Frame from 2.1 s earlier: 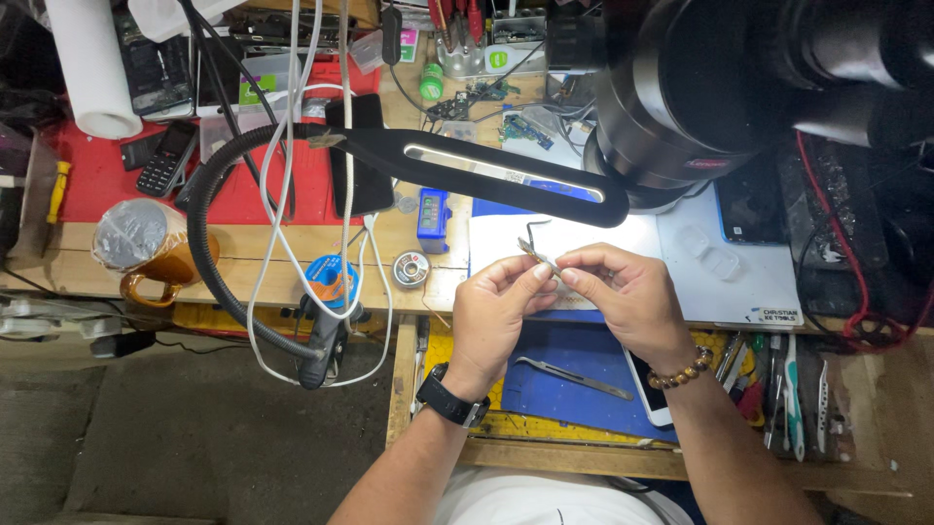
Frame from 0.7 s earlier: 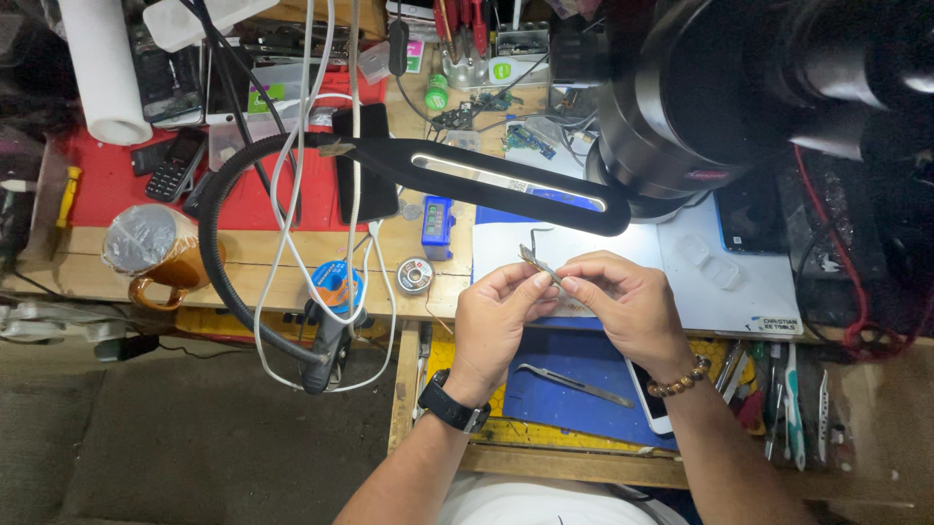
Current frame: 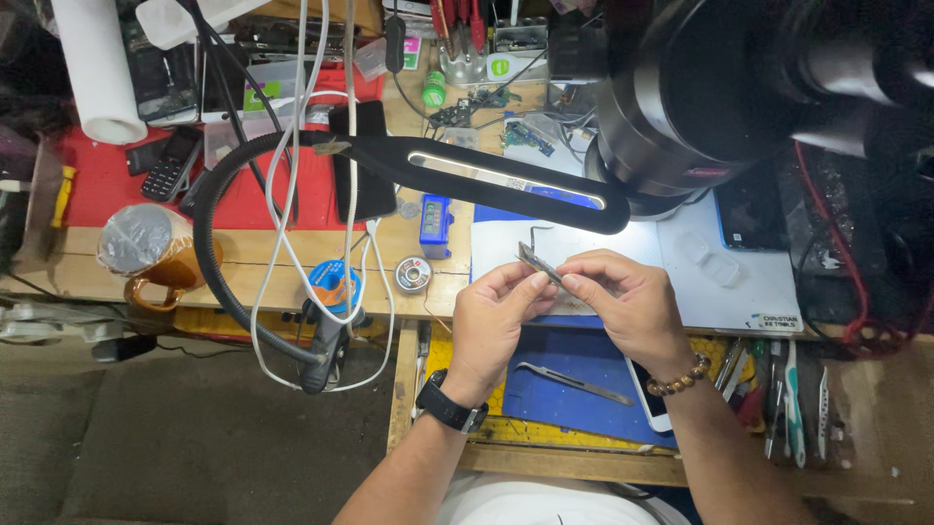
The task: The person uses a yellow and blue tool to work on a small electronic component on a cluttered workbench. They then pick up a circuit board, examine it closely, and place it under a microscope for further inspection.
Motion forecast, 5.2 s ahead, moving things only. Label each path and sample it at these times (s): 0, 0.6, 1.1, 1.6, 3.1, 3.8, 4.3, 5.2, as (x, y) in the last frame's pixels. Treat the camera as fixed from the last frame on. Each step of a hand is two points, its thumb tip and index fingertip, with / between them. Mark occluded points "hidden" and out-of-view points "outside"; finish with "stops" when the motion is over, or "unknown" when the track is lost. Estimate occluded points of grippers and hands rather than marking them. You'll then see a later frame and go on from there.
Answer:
dark L-shaped circuit board with chips: (544, 264) (548, 263) (554, 259) (575, 249) (591, 251) (590, 258) (587, 258) (572, 258)
left hand: (538, 278)/(546, 270) (539, 279)/(547, 272) (538, 279)/(548, 273) (533, 282)/(542, 277) (529, 279)/(532, 285) (515, 290)/(514, 294) (494, 282)/(517, 292) (501, 329)/(496, 330)
right hand: (568, 281)/(560, 271) (572, 278)/(564, 268) (578, 272)/(567, 264) (605, 259)/(589, 255) (621, 257)/(606, 256) (619, 257)/(606, 256) (615, 256)/(604, 255) (591, 250)/(590, 258)

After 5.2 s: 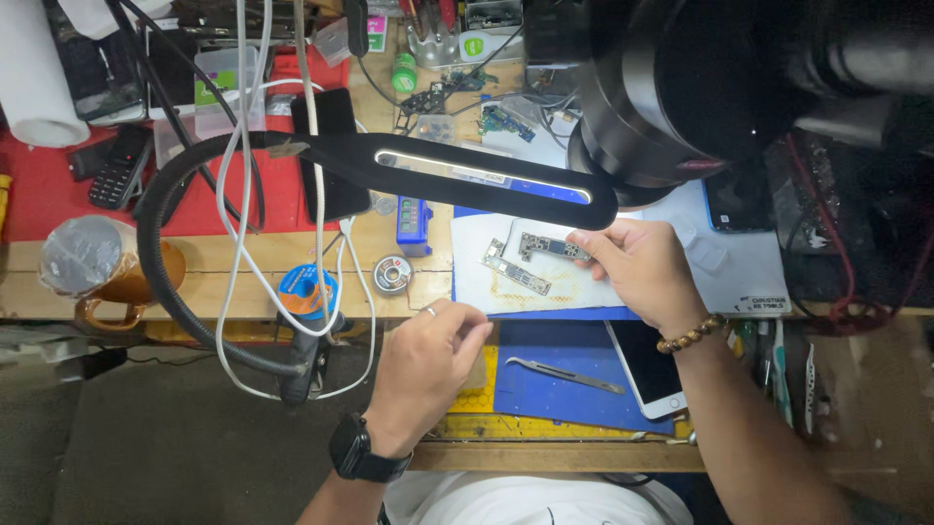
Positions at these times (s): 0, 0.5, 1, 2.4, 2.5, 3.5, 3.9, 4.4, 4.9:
silver-edged L-shaped circuit board: (518, 273) (521, 275) (528, 281) (542, 297) (544, 294) (535, 290) (534, 291) (540, 303) (547, 283)
left hand: (484, 329)/(480, 330) (492, 276)/(490, 241) (509, 285)/(498, 240) (513, 302)/(506, 273) (515, 301)/(506, 271) (515, 295)/(504, 275) (516, 297)/(506, 275) (517, 313)/(506, 290) (521, 274)/(510, 256)
right hand: (575, 240)/(574, 247) (584, 266)/(588, 238) (584, 268)/(590, 241) (587, 271)/(589, 248) (587, 285)/(585, 272) (559, 299)/(555, 288) (556, 301)/(553, 291) (572, 275)/(571, 256) (575, 282)/(586, 255)

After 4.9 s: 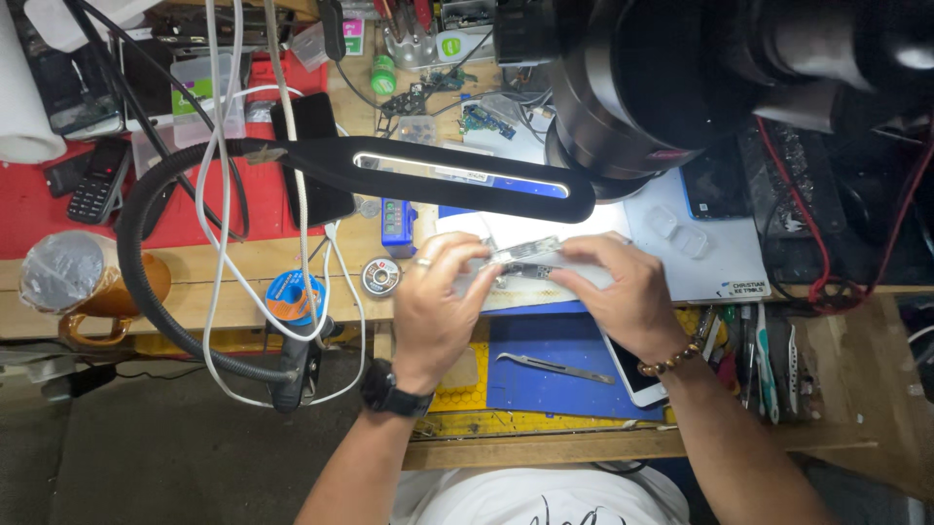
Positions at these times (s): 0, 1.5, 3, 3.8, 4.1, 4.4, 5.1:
dark L-shaped circuit board with chips: (527, 251) (568, 227) (558, 229) stops
left hand: (500, 270)/(489, 252) (531, 236)/(524, 221) (521, 222)/(508, 204) (526, 235)/(517, 217) (525, 240)/(518, 221) stops
right hand: (555, 275)/(564, 248) (597, 236)/(600, 227) (599, 240)/(601, 229) (602, 244)/(600, 233) (600, 247)/(601, 239) (601, 251)/(602, 249) (597, 254)/(597, 248)

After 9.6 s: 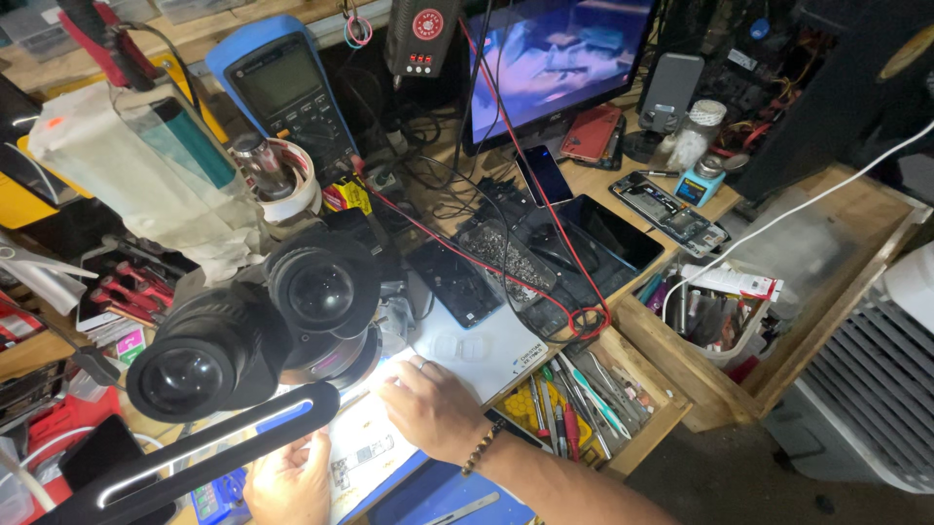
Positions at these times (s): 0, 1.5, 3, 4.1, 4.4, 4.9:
left hand: (321, 430)/(308, 417) (342, 421)/(323, 411) (342, 416)/(338, 401) stops

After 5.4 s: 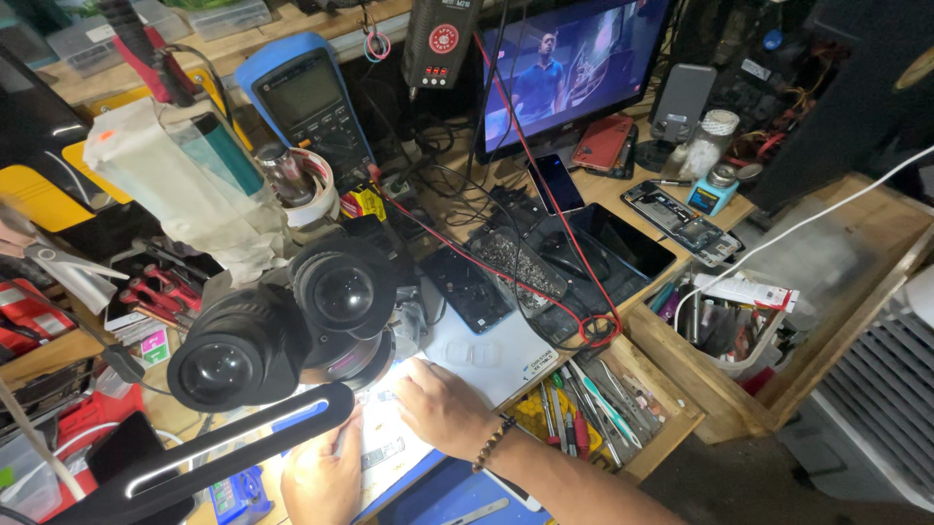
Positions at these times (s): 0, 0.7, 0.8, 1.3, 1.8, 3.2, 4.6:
dark L-shaped circuit board with chips: (376, 397) (379, 393) (379, 393) (380, 390) (382, 390) (380, 389) (352, 404)
left hand: (358, 419)/(353, 404) (361, 421)/(357, 406) (361, 421)/(358, 406) (364, 421)/(360, 400) (365, 422)/(360, 401) (363, 424)/(358, 401) (328, 442)/(327, 434)
right hand: (400, 408)/(405, 398) (404, 401)/(410, 396) (404, 400)/(410, 397) (402, 401)/(409, 392) (405, 398)/(414, 392) (401, 398)/(407, 390) (382, 399)/(376, 388)

